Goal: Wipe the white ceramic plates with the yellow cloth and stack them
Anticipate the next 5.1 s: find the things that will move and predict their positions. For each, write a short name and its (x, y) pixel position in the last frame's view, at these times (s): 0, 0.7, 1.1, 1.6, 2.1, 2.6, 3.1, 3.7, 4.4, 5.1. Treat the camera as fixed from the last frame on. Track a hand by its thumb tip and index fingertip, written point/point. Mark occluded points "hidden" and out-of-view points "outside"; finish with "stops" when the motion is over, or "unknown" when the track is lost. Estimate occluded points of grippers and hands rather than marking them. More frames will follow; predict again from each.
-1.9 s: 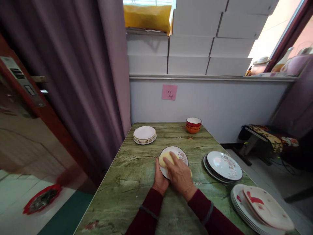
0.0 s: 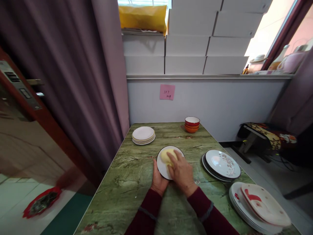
white floral plate with dark rim: (171, 163) (172, 163) (171, 163) (174, 164) (169, 162) (170, 163) (167, 159) (173, 162) (174, 166) (176, 165)
yellow cloth: (168, 157) (167, 156) (178, 169) (169, 157) (189, 164) (187, 164) (181, 186) (187, 186) (191, 165) (169, 169)
left hand: (156, 160)/(167, 155) (157, 161)/(167, 155) (157, 160)/(168, 155) (160, 161)/(169, 156) (154, 161)/(165, 155) (166, 164)/(169, 160) (164, 161)/(166, 156) (168, 163)/(169, 157) (164, 162)/(169, 156) (161, 167)/(167, 162)
right hand: (173, 165)/(169, 154) (169, 164)/(167, 152) (185, 176)/(176, 164) (170, 165)/(169, 152) (191, 169)/(191, 157) (190, 158)/(185, 151) (179, 167)/(174, 165) (178, 166)/(178, 165) (186, 172)/(181, 163) (159, 181)/(156, 168)

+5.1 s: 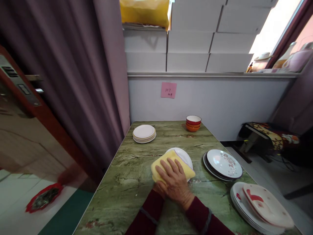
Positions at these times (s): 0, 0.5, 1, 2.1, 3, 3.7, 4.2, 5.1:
white floral plate with dark rim: (177, 164) (171, 162) (172, 162) (174, 161) (168, 160) (175, 167) (168, 155) (172, 157)
yellow cloth: (170, 168) (177, 153) (173, 165) (174, 161) (182, 174) (192, 164) (180, 168) (182, 175)
left hand: (161, 165)/(167, 161) (157, 158)/(168, 152) (158, 161)/(166, 158) (162, 162)/(167, 158) (167, 162)/(165, 155) (170, 165)/(168, 156) (164, 153)/(161, 150) (165, 158)/(171, 152)
right hand: (160, 180)/(157, 166) (178, 149)/(177, 144) (161, 174)/(156, 164) (161, 167)/(157, 159) (182, 162)/(180, 158) (188, 156)/(184, 153) (180, 159)/(180, 156) (178, 162)/(174, 161)

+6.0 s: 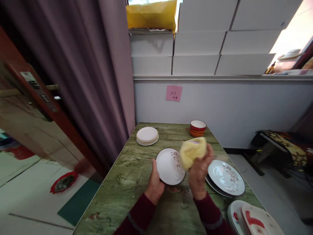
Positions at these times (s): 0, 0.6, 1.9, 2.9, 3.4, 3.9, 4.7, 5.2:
white floral plate with dark rim: (171, 166) (168, 162) (164, 164) (172, 155) (172, 172) (172, 158) (171, 164) (173, 167)
yellow cloth: (193, 152) (167, 174) (189, 158) (180, 169) (182, 162) (191, 155) (188, 168) (186, 153)
left hand: (155, 159)/(166, 156) (154, 156)/(169, 156) (151, 155)/(160, 154) (162, 154)/(167, 151) (170, 168)/(169, 166) (168, 145)/(169, 146) (161, 154)/(170, 153) (163, 159)/(170, 156)
right hand: (199, 158)/(205, 147) (171, 183)/(164, 170) (187, 158)/(187, 149) (178, 161)/(176, 157) (182, 166)/(180, 160) (184, 154)/(184, 149) (185, 159)/(183, 159) (197, 149)/(194, 142)

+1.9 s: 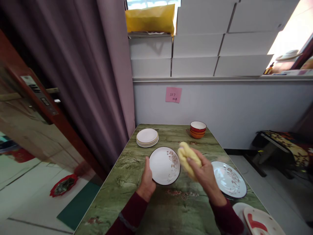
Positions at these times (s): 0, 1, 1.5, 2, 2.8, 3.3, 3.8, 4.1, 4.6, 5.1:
white floral plate with dark rim: (164, 166) (172, 157) (171, 174) (171, 160) (171, 166) (173, 169) (168, 163) (168, 164) (170, 166) (166, 163)
yellow cloth: (188, 160) (180, 171) (182, 164) (191, 157) (188, 170) (186, 155) (167, 159) (168, 164) (180, 151) (166, 175)
left hand: (150, 157)/(160, 156) (162, 156)/(167, 153) (170, 170)/(169, 168) (167, 148)/(168, 148) (161, 156)/(169, 155) (162, 161)/(170, 158) (159, 156)/(166, 154) (158, 156)/(165, 154) (157, 158)/(167, 155) (150, 156)/(165, 155)
right hand: (187, 160)/(187, 151) (177, 163)/(176, 159) (182, 168)/(180, 162) (183, 155)/(183, 151) (185, 161)/(183, 160) (197, 150)/(193, 143) (171, 166)/(165, 159) (166, 172)/(167, 156) (183, 157)/(177, 149) (168, 184)/(160, 175)

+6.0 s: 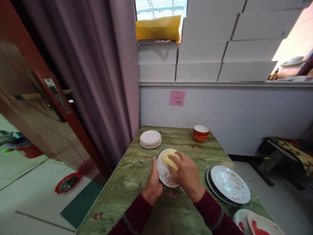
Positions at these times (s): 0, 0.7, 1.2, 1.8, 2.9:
white floral plate with dark rim: (171, 168) (169, 165) (171, 167) (167, 164) (167, 173)
yellow cloth: (171, 160) (170, 168) (167, 174) (174, 166) (191, 159)
left hand: (156, 158)/(168, 156) (155, 155)/(167, 153) (157, 158)/(171, 159) (153, 157)/(164, 153) (164, 164)/(166, 163)
right hand: (172, 164)/(170, 156) (175, 179)/(172, 161) (170, 186)/(168, 171) (181, 175)/(173, 161) (193, 160)/(196, 151)

